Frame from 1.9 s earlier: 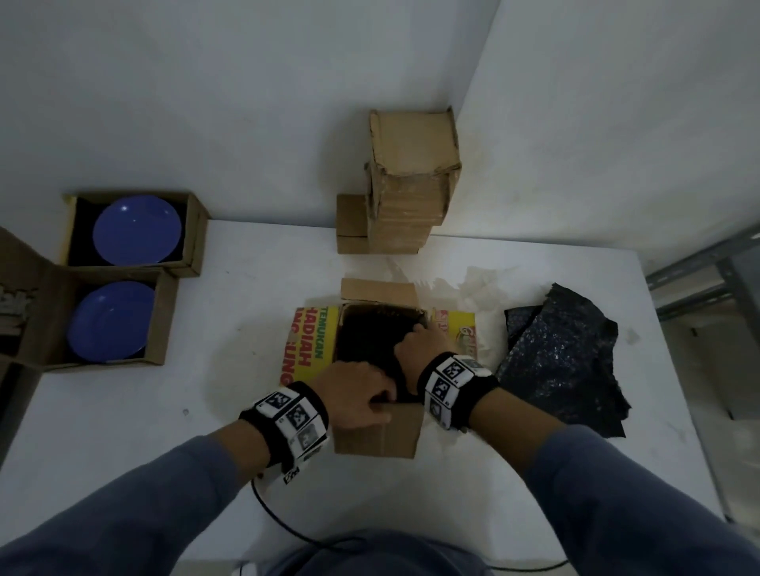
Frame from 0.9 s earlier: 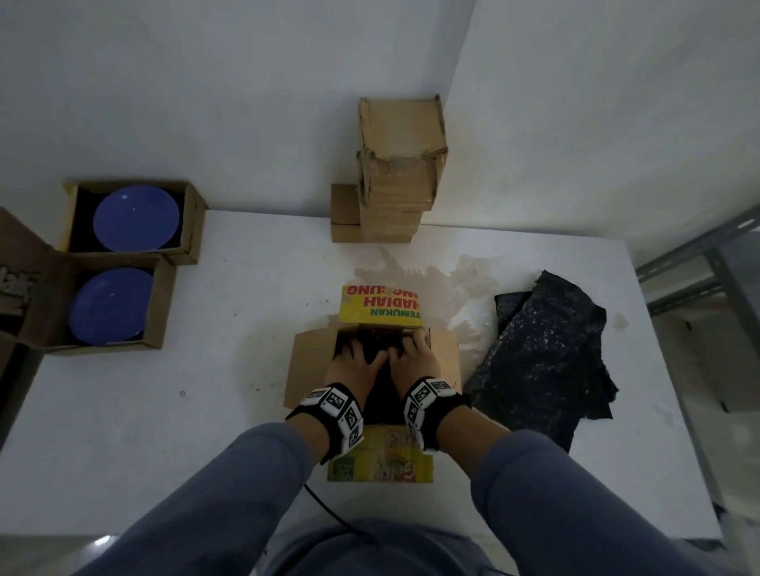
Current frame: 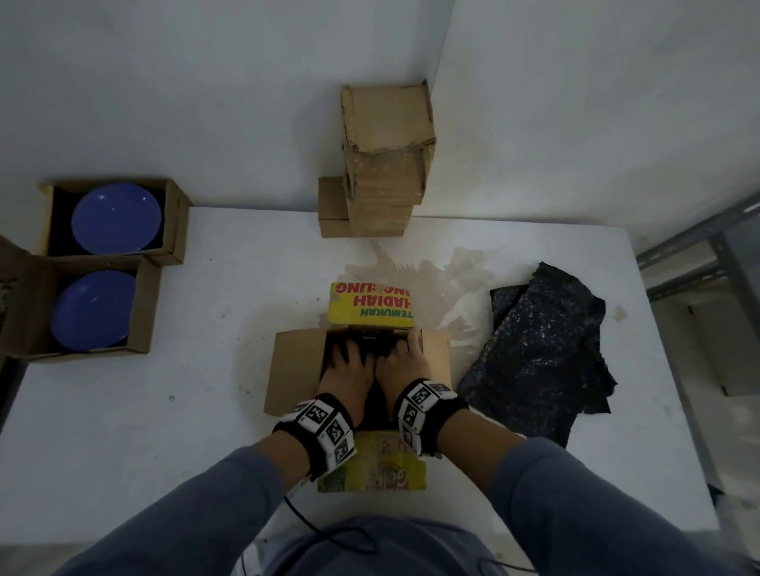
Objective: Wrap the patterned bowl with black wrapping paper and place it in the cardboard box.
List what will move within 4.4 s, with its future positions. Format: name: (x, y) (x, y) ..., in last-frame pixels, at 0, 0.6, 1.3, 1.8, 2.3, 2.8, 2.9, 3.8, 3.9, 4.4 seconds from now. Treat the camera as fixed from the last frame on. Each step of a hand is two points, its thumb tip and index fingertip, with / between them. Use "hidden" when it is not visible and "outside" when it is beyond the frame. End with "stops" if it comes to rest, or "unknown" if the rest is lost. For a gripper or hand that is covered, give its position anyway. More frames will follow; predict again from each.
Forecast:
left hand: (361, 396)/(367, 346) (363, 398)/(367, 348) (372, 402)/(372, 344) (360, 404)/(373, 346) (355, 402)/(376, 345) (358, 393)/(371, 342) (354, 392)/(368, 342) (298, 387)/(267, 353) (293, 394)/(261, 359) (289, 440)/(333, 404)
right hand: (389, 378)/(395, 367) (386, 370)/(391, 360) (385, 372)/(382, 343) (389, 374)/(385, 345) (389, 376)/(389, 351) (382, 379)/(387, 358) (381, 379)/(384, 358) (431, 374)/(455, 353) (435, 380)/(458, 359) (432, 408)/(408, 387)

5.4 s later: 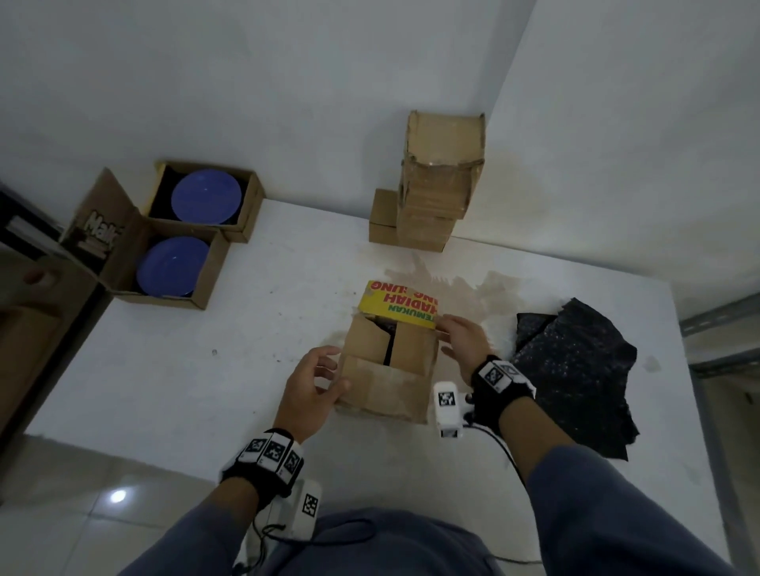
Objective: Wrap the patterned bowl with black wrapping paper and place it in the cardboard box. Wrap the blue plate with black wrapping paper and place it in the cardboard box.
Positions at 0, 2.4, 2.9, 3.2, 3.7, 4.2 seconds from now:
cardboard box with yellow printed flaps: (389, 360) hidden hidden (331, 210) stops

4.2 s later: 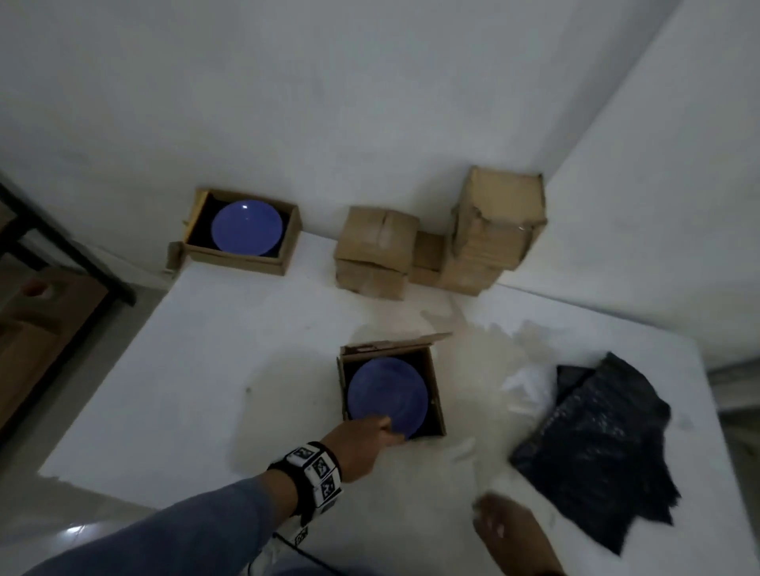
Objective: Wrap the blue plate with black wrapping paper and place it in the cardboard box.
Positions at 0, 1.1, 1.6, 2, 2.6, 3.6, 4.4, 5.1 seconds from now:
flat Malkist cardboard box: hidden (431, 409) (435, 420) (466, 430) (508, 443) (466, 434) stops
blue plate: hidden (422, 427) (435, 435) (467, 440) (467, 440) (467, 440) hidden hidden
black bubble wrap sheet: (600, 449) (600, 449) (600, 449) (609, 436) (579, 432) (455, 493) (441, 459) (429, 445)

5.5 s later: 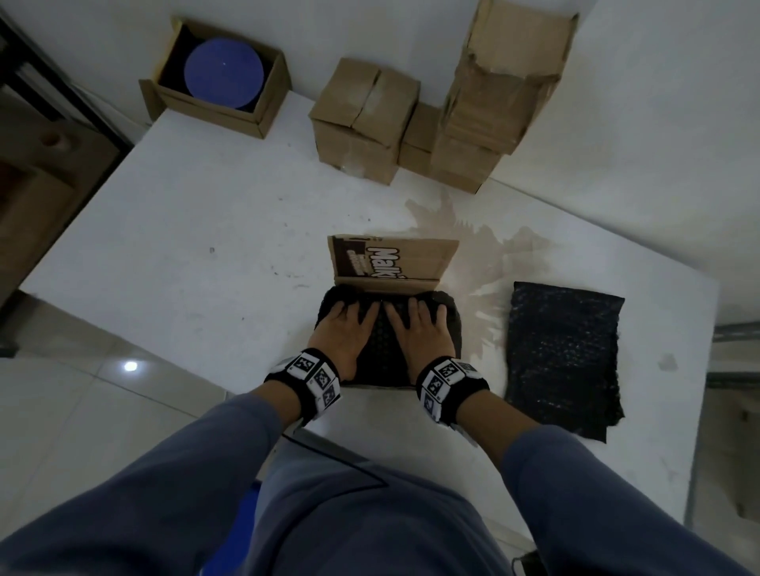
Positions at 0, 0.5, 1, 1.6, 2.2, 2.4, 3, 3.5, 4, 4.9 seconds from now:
flat Malkist cardboard box: (387, 311) (387, 311) (387, 311) (387, 311) (387, 311) (387, 311) (387, 311) (387, 311) (384, 319) (390, 346)
black bubble wrap sheet: (385, 336) (388, 334) (388, 331) (389, 334) (388, 334) (385, 333) (383, 335) (385, 335) (387, 338) (413, 348)
left hand: (352, 366)/(373, 297) (374, 334)/(360, 303) (365, 327)/(358, 314) (360, 351)/(374, 308) (350, 368)/(376, 302) (355, 365)/(370, 292) (353, 364)/(364, 296) (352, 361)/(363, 295) (370, 374)/(360, 310) (408, 345)/(410, 315)
right hand: (406, 359)/(391, 299) (391, 336)/(406, 302) (382, 336)/(414, 296) (405, 350)/(399, 298) (402, 349)/(393, 300) (405, 354)/(394, 298) (408, 352)/(403, 292) (409, 350)/(408, 295) (404, 342)/(393, 308) (449, 314)/(455, 297)

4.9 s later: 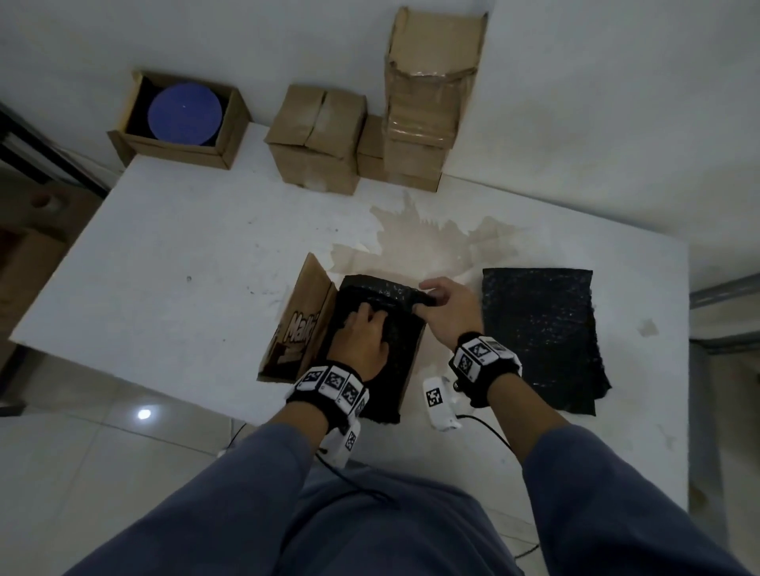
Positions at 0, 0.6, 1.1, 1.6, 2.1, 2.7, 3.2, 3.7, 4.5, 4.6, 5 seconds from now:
flat Malkist cardboard box: (350, 338) (351, 343) (355, 344) (355, 342) (356, 343) (356, 323) (382, 314) (384, 311) (381, 317) stops
black bubble wrap sheet: (382, 342) (378, 357) (380, 354) (379, 352) (377, 352) (366, 339) (358, 323) (362, 311) (362, 321) stops
left hand: (383, 342)/(382, 313) (385, 343)/(391, 336) (362, 356)/(365, 323) (370, 349)/(361, 310) (374, 371)/(363, 314) (354, 390)/(364, 389) (327, 385)/(343, 393) (335, 340)/(349, 330) (337, 346)/(338, 281) (335, 346)/(340, 289) (334, 343)/(343, 308)
right hand: (417, 306)/(421, 289) (398, 366)/(394, 354) (399, 377)/(406, 352) (384, 365)/(392, 336) (380, 367)/(393, 339) (413, 328)/(423, 324) (401, 369)/(400, 358) (387, 335)/(383, 325) (385, 324)/(372, 272) (387, 325)/(374, 279) (393, 330)/(398, 321)

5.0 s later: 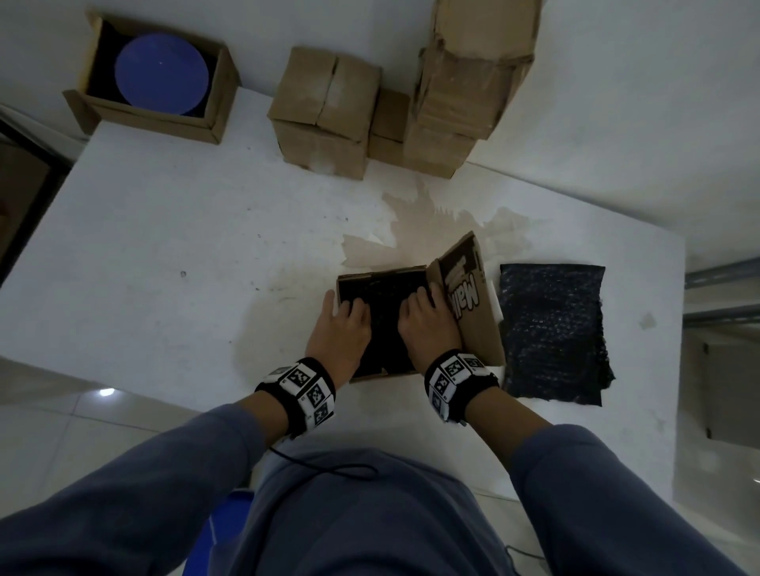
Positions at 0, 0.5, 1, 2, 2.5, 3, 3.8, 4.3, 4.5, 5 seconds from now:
flat Malkist cardboard box: (401, 321) (403, 319) (403, 320) (405, 320) (405, 320) (412, 328) (415, 336) (393, 334) (389, 331) (384, 322)
black bubble wrap sheet: (385, 322) (383, 321) (381, 326) (386, 329) (383, 323) (377, 324) (352, 340) (352, 340) (352, 340) hidden
left hand: (355, 347)/(361, 309) (367, 343)/(362, 286) (359, 338)/(364, 283) (374, 359)/(369, 285) (367, 354)/(369, 286) (385, 335)/(382, 291) (439, 344)/(389, 288) (338, 344)/(329, 313) (315, 336)/(334, 321) (325, 340)/(319, 332)
right hand: (416, 331)/(420, 321) (403, 323)/(406, 279) (400, 318)/(401, 277) (402, 319)/(399, 276) (399, 313)/(399, 276) (411, 334)/(408, 294) (406, 376)/(424, 362) (374, 389)/(390, 370) (368, 385)/(380, 368) (342, 357)/(366, 331)

